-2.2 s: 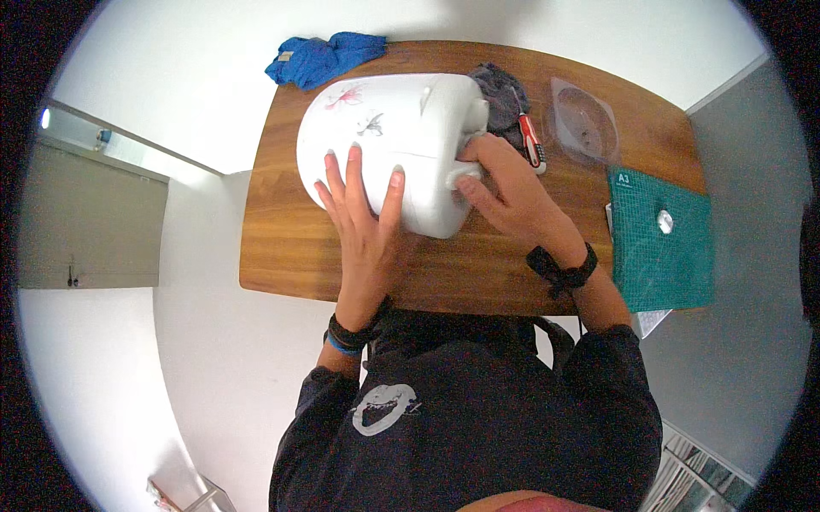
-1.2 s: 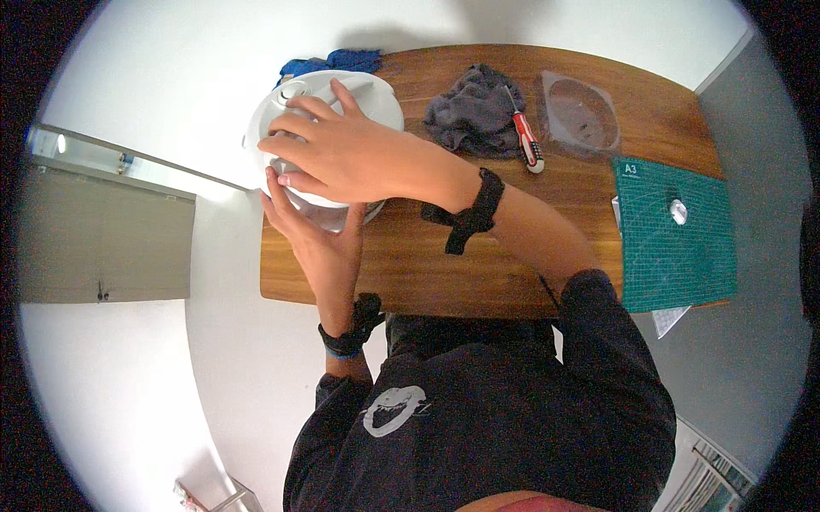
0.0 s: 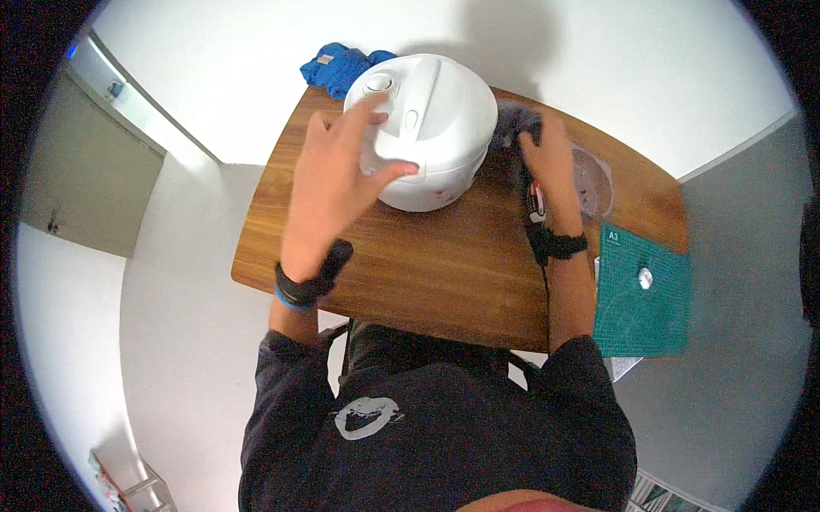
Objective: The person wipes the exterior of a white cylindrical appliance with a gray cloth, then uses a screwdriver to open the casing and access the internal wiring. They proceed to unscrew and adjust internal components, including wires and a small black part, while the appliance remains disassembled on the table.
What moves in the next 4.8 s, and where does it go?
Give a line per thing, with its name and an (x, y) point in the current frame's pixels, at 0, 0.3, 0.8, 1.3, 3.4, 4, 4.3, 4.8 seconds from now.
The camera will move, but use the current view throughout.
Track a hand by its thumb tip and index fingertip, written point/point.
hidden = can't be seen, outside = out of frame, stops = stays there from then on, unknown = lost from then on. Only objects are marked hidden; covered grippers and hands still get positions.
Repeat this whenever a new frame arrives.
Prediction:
white rice cooker: (420, 131) (406, 134) (413, 124) (410, 127) (444, 142) (448, 123) stops
gray cloth: (515, 125) (440, 96) (439, 66) (453, 92) (479, 105) (489, 102) (502, 101) (474, 101)
left hand: (410, 175)/(383, 102) (391, 151)/(392, 53) (406, 150)/(394, 73) (410, 157)/(405, 86) (373, 183)/(417, 106) (411, 168)/(411, 88) (414, 171)/(432, 99) (441, 170)/(443, 73)
right hand: (526, 132)/(536, 108) (459, 134)/(461, 95) (468, 94)/(461, 62) (456, 124)/(471, 86) (508, 146)/(499, 99) (519, 125)/(508, 90) (523, 126)/(513, 91) (474, 118)/(471, 85)

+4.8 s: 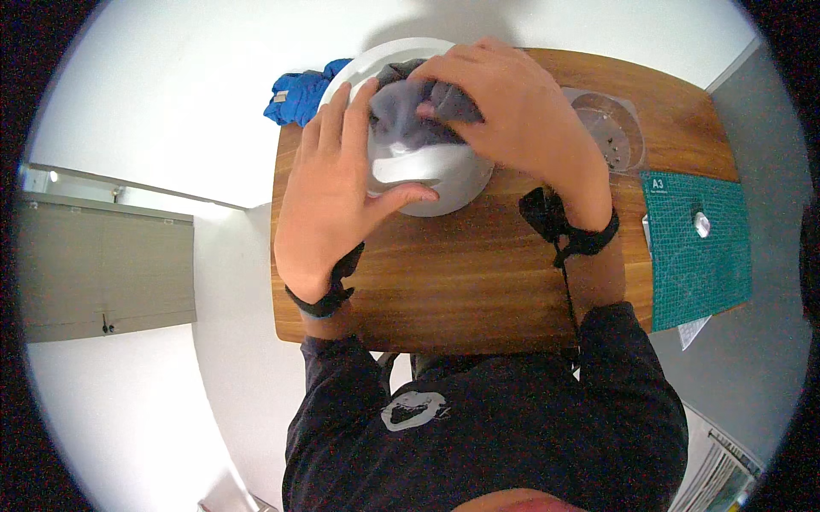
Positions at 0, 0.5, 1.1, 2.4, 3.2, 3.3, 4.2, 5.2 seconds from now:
white rice cooker: (410, 134) (412, 129) (413, 131) (408, 136) (393, 144) (391, 145) (404, 133) (385, 124)
gray cloth: (416, 108) (424, 129) (432, 106) (480, 77) (418, 119) (427, 106) (432, 122) (414, 139)
left hand: (426, 189)/(375, 79) (406, 195)/(384, 82) (417, 203)/(387, 99) (388, 226)/(374, 152) (401, 198)/(356, 141) (397, 201)/(363, 147) (373, 202)/(363, 106) (347, 180)/(349, 140)
right hand: (442, 113)/(420, 75) (437, 165)/(413, 133) (443, 116)/(425, 79) (487, 84)/(486, 49) (449, 162)/(411, 124) (466, 137)/(427, 106) (426, 201)/(387, 185) (408, 190)/(371, 178)

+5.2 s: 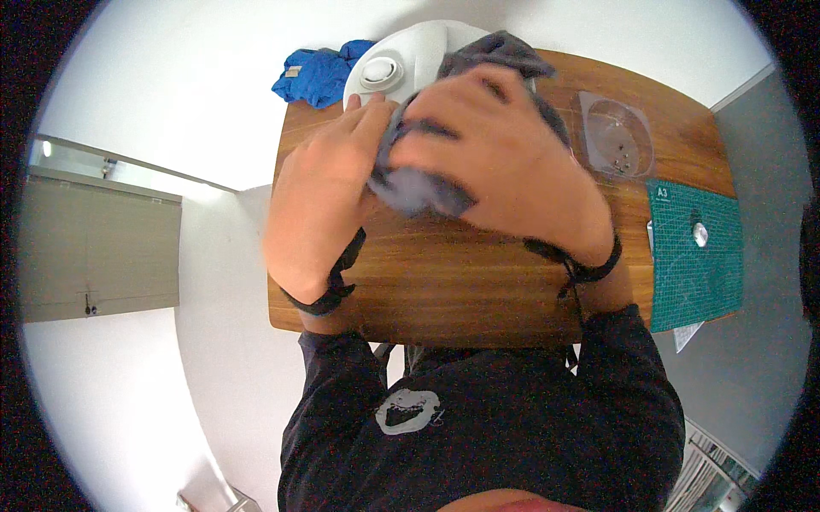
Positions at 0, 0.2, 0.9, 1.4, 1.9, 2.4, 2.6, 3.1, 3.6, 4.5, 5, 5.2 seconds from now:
white rice cooker: (425, 102) (434, 115) (445, 123) (432, 130) (430, 132) (447, 153) (440, 164) (411, 168) (391, 168) (407, 155) (423, 169) (416, 173)
gray cloth: (455, 122) (479, 91) (485, 103) (500, 104) (512, 106) (529, 113) (517, 109) (453, 185) (458, 169) (501, 150) (492, 130) (467, 153)
left hand: (375, 157)/(383, 114) (413, 173)/(403, 118) (479, 153)/(416, 52) (455, 183)/(425, 113) (440, 106)/(409, 53) (437, 145)/(437, 82) (403, 186)/(389, 125) (339, 202)/(336, 154) (329, 217)/(328, 161) (389, 231)/(365, 162) (402, 225)/(324, 123) (412, 233)/(328, 134)
right hand: (441, 174)/(407, 156) (494, 89)/(477, 45) (489, 130)/(496, 90) (505, 86)/(489, 55) (502, 79)/(481, 91) (517, 102)/(503, 64) (505, 141)/(501, 69) (462, 231)/(458, 166) (477, 201)/(462, 148) (516, 172)/(510, 132) (493, 161)/(507, 100) (433, 222)/(423, 144)

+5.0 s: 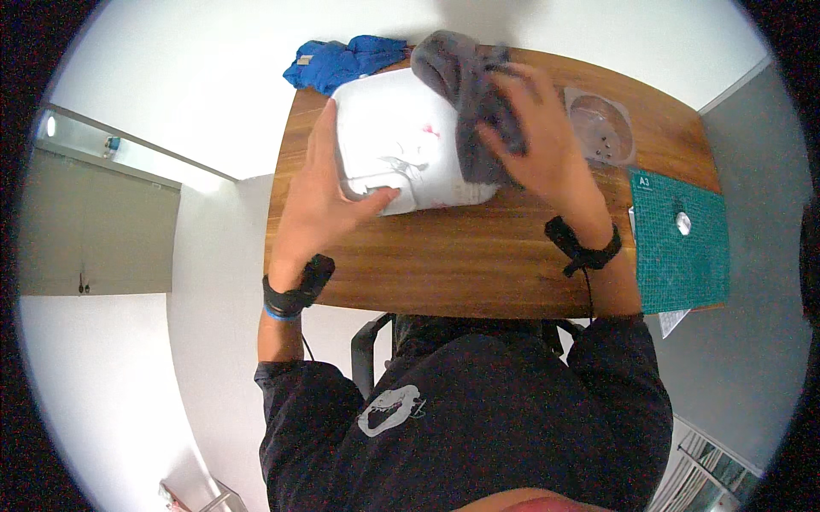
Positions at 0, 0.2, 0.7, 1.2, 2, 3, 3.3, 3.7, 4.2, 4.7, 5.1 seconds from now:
white rice cooker: (413, 138) (406, 141) (410, 154) (407, 154) (414, 113) (429, 118) (436, 133) (438, 128) (431, 131) (419, 121) (406, 124)
gray cloth: (471, 105) (450, 124) (465, 128) (437, 144) (423, 113) (449, 127) (476, 135) (449, 132) (447, 142) (420, 142) (412, 139)
left hand: (392, 191)/(330, 97) (400, 198)/(333, 106) (408, 218)/(327, 131) (398, 207)/(342, 107) (378, 165)/(339, 89) (400, 189)/(409, 106) (400, 202)/(426, 135) (411, 193)/(370, 90) (384, 199)/(367, 100) (372, 197)/(341, 114) (367, 173)/(339, 104)
right hand: (472, 132)/(485, 81) (419, 186)/(413, 114) (462, 135)/(453, 84) (450, 173)/(417, 124) (463, 139)/(436, 94) (439, 143)/(426, 89) (485, 105)/(496, 58) (463, 161)/(436, 110) (438, 132)/(445, 72) (390, 188)/(362, 139) (411, 142)/(407, 84)

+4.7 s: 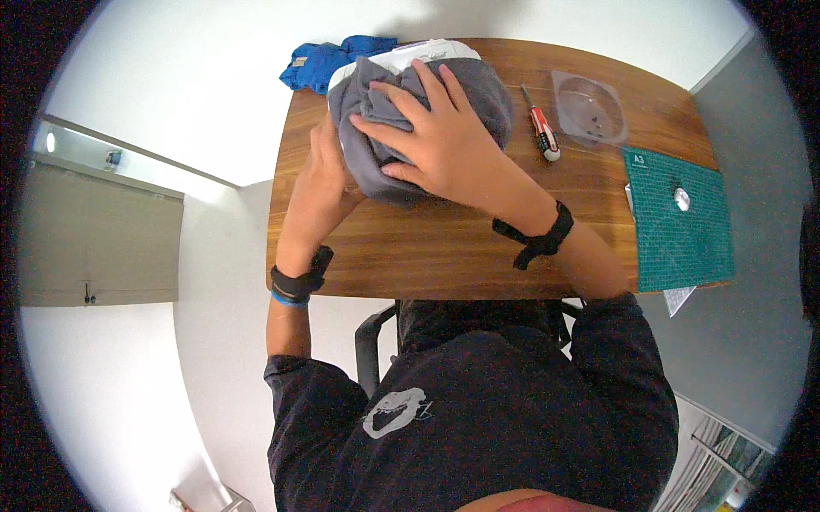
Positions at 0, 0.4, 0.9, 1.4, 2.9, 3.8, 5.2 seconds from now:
white rice cooker: (413, 109) (400, 112) (407, 117) (400, 115) (376, 118) (365, 117) (388, 109)
gray cloth: (413, 125) (405, 124) (399, 133) (483, 176) (466, 132) (415, 111) (495, 154)
left hand: (370, 185)/(337, 104) (364, 160)/(335, 96) (358, 189)/(324, 124) (358, 178)/(334, 90) (363, 182)/(353, 100) (359, 184)/(345, 116) (369, 158)/(357, 96)
right hand: (387, 171)/(357, 124) (405, 126)/(398, 72) (380, 127)/(357, 80) (497, 176)/(479, 155) (470, 122)/(473, 83) (372, 151)/(359, 133) (545, 122)/(534, 96)

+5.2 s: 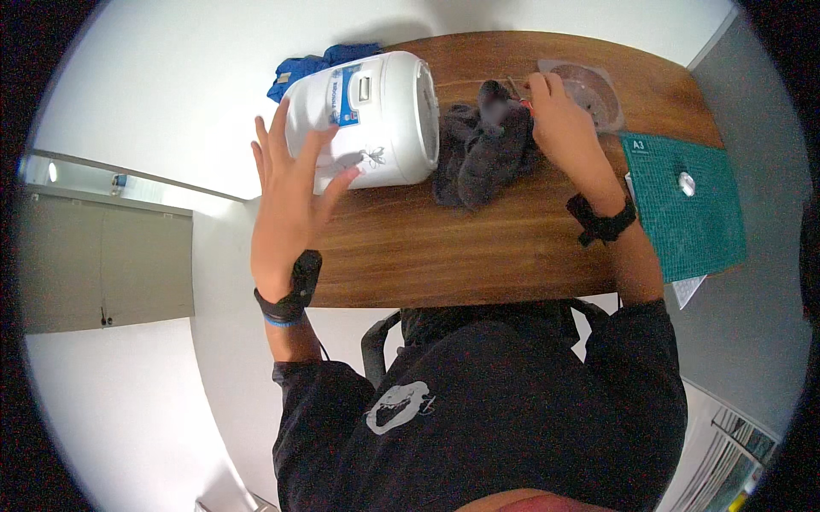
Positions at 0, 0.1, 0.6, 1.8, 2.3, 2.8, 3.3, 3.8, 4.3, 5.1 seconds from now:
white rice cooker: (363, 122) (363, 120) (364, 136) (352, 139) (347, 125) (349, 123) (346, 121) stops
screwdriver with stars-and-stripes handle: (527, 104) (520, 101) (526, 111) (485, 74) (425, 101) (334, 166) (328, 151) (405, 127) (334, 142) (349, 135)
left hand: (350, 173)/(329, 113) (373, 149)/(344, 82) (380, 160)/(361, 97) (411, 189)/(375, 123) (393, 153)/(349, 65) (403, 158)/(361, 68) (403, 152)/(361, 60) (402, 156)/(365, 59) unknown
right hand: (533, 114)/(519, 87) (536, 125)/(530, 100) (537, 144)/(527, 122) (528, 88)/(530, 51) (526, 126)/(537, 46) (432, 205)/(458, 163) (397, 158)/(430, 155) (446, 125)/(469, 134) (387, 165)/(435, 151) (393, 159)/(432, 149)

